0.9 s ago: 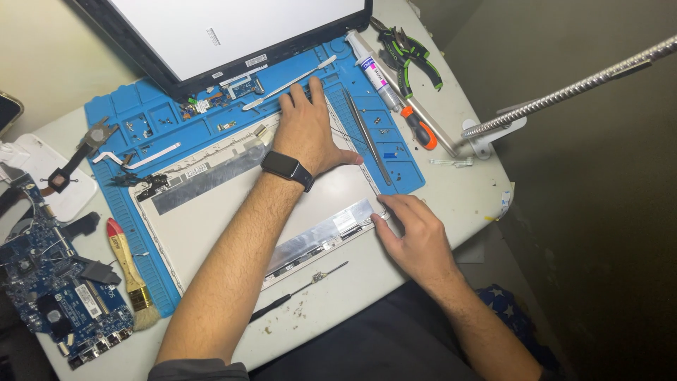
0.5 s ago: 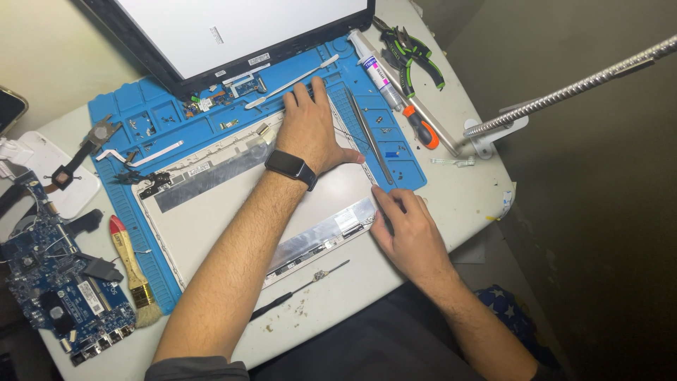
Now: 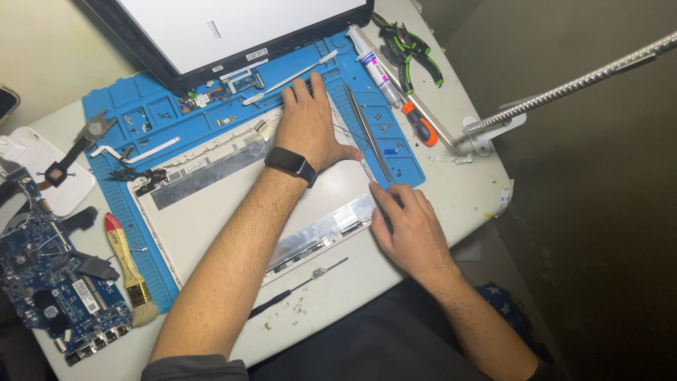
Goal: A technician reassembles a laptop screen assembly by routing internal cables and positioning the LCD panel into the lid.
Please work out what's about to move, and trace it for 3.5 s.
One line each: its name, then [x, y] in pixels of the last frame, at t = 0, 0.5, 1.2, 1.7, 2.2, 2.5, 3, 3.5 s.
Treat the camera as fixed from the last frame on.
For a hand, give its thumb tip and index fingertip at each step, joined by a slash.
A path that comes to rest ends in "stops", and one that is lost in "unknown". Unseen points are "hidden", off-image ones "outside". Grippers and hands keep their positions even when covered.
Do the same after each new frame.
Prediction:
left hand: [364, 157]/[317, 76] [366, 160]/[316, 78] [365, 161]/[316, 81] [366, 162]/[317, 80] [340, 153]/[308, 72] [251, 248]/[237, 212] [215, 304]/[210, 292] [276, 308]/[272, 302]
right hand: [377, 211]/[373, 189] [386, 210]/[382, 204] [381, 205]/[387, 207] [383, 232]/[389, 211] [380, 230]/[379, 205] [367, 228]/[361, 225] [347, 237]/[349, 225] [394, 202]/[398, 191]

